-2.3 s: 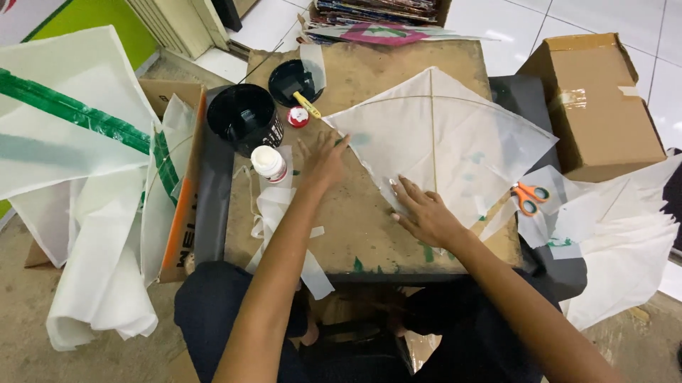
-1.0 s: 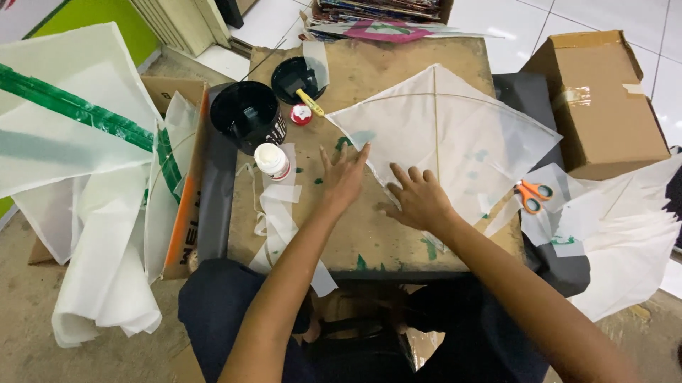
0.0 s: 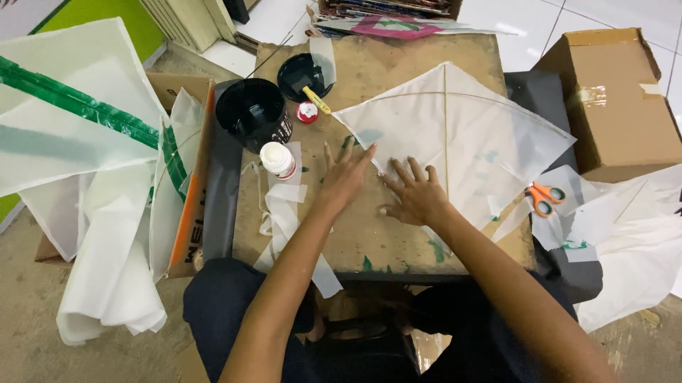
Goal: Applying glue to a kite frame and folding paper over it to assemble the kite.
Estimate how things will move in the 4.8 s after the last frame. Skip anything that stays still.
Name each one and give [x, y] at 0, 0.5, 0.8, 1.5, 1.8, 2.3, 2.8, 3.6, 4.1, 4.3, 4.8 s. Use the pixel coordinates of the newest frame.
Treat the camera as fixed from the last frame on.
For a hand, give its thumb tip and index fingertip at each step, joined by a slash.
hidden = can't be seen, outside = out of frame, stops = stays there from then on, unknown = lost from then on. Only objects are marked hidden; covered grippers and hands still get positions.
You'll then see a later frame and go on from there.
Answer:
left hand: [355, 167]/[375, 143] [361, 167]/[375, 142] [365, 158]/[365, 134] [361, 139]/[350, 123] [361, 139]/[349, 121] [380, 194]/[390, 178] [383, 198]/[393, 183] [382, 189]/[386, 178] [290, 163]/[299, 148] [252, 169]/[255, 151] [275, 181]/[261, 146]
right hand: [381, 210]/[383, 179] [400, 242]/[404, 206] [414, 232]/[413, 195] [418, 213]/[418, 185] [420, 212]/[422, 185] [419, 198]/[424, 170] [400, 227]/[403, 196] [409, 220]/[416, 186] [362, 172]/[360, 141] [319, 170]/[309, 143] [289, 183]/[275, 162]

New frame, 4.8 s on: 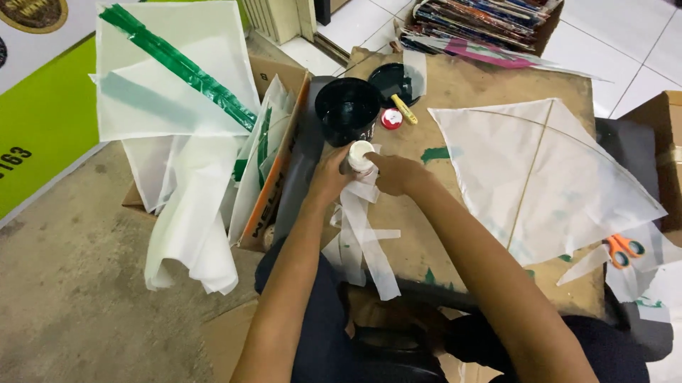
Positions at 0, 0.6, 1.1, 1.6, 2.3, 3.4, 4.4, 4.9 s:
small white glue jar with red label: [361, 159] [378, 171] [378, 167] [368, 162] stops
left hand: [360, 177]/[355, 142] [366, 181]/[379, 154] [366, 178]/[376, 149] [367, 179]/[361, 143] [455, 208]/[465, 203] [461, 215]/[475, 204] [453, 201]/[468, 189] [453, 200]/[467, 189]
right hand: [377, 181]/[364, 159] [392, 200]/[383, 174] [394, 191]/[383, 170] [416, 180]/[398, 159] [482, 256]/[482, 227] [500, 306]/[506, 279] [467, 267]/[484, 229] [481, 294]/[499, 254]

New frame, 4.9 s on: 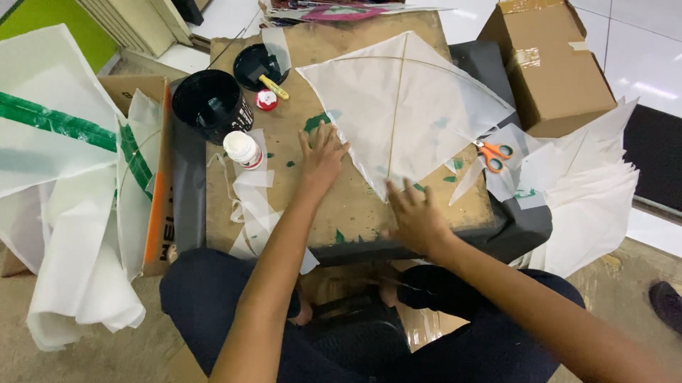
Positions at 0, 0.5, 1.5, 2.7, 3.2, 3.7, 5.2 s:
white diamond paper kite with bamboo frame: [396, 104] [405, 110] [384, 110] stops
left hand: [338, 160]/[348, 146] [358, 157]/[364, 159] [366, 173]/[383, 157] [382, 185]/[400, 158] [381, 175]/[396, 150] [365, 165]/[379, 145] [327, 159]/[339, 147]
right hand: [382, 237]/[387, 195] [403, 204]/[403, 168] [441, 196]/[435, 171] [426, 194]/[427, 169] [421, 188]/[424, 167] [433, 189]/[432, 167] [370, 164]/[365, 146]

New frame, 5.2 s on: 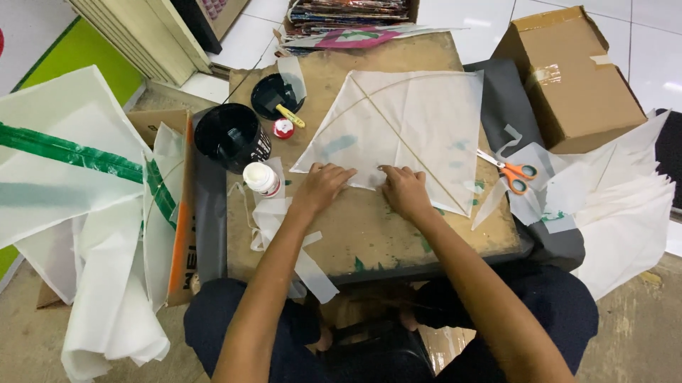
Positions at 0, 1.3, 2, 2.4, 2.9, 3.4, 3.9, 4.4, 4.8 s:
white diamond paper kite with bamboo frame: [399, 132] [400, 130] [401, 132] [400, 134] [399, 133] [399, 131] [401, 133] [401, 161] [410, 157]
left hand: [344, 184]/[355, 171] [357, 194]/[359, 167] [336, 175]/[345, 158] [338, 189]/[345, 170] [337, 185]/[342, 164] [352, 174]/[349, 154] [390, 185]/[379, 161] [369, 205]/[365, 173] [383, 197]/[373, 159]
right hand: [387, 187]/[381, 169] [390, 190]/[394, 164] [414, 187]/[417, 164] [370, 193]/[363, 171] [373, 189]/[370, 167] [413, 183]/[409, 166] [419, 190]/[415, 174] [437, 193]/[435, 173] [416, 211]/[423, 178]

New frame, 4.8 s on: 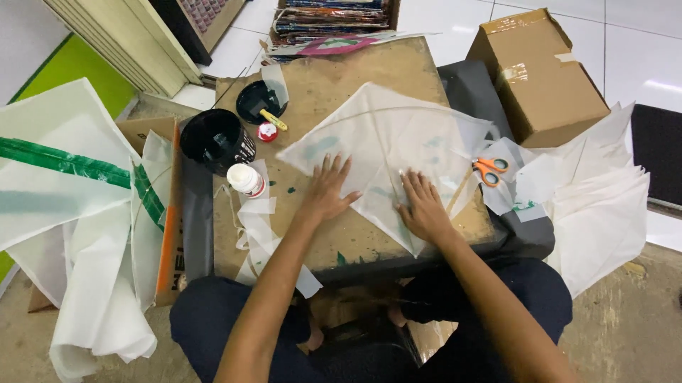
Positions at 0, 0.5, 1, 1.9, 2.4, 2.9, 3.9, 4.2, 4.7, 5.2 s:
white diamond paper kite with bamboo frame: [387, 154] [380, 143] [378, 143] [380, 143] [379, 143] [380, 143] [386, 145] stops
left hand: [362, 193]/[351, 157] [356, 189]/[347, 160] [370, 203]/[361, 175] [389, 211]/[391, 185] [382, 202]/[381, 177] [425, 182]/[429, 165] [417, 183]/[418, 163] [415, 183]/[418, 163] [424, 214]/[431, 179] [424, 213]/[415, 211]
right hand: [395, 206]/[400, 174] [385, 181]/[392, 153] [397, 178]/[404, 149] [412, 180]/[421, 154] [451, 182]/[479, 155] [453, 175]/[474, 156] [439, 189]/[467, 164] stops

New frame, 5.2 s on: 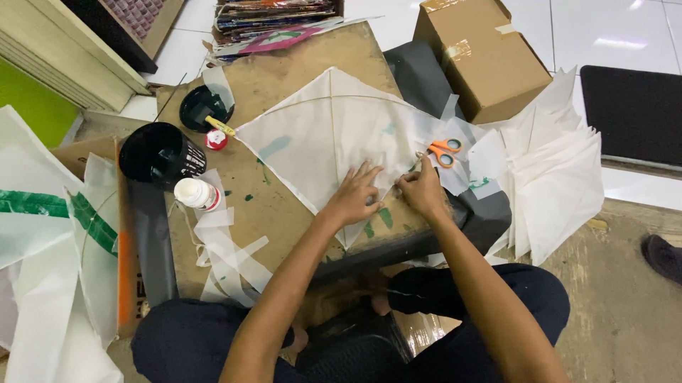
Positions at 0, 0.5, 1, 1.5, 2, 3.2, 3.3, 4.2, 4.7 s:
white diamond paper kite with bamboo frame: [335, 144] [334, 143] [337, 143] [337, 151] [326, 157] [321, 159] [315, 160] [298, 172] [291, 171]
left hand: [382, 205]/[374, 205] [377, 201]/[372, 202] [372, 192]/[369, 172] [368, 205]/[359, 178] [353, 201]/[344, 173] [339, 193]/[316, 169] [336, 193]/[311, 171] [279, 175]/[264, 157] [168, 205]/[161, 189]
right hand: [397, 182]/[415, 153] [399, 183]/[418, 152] [408, 164]/[420, 141] [388, 167]/[397, 144] [390, 168]/[397, 145] [386, 174]/[392, 145] [385, 173]/[391, 144] [336, 159]/[334, 133] [218, 197]/[208, 182]

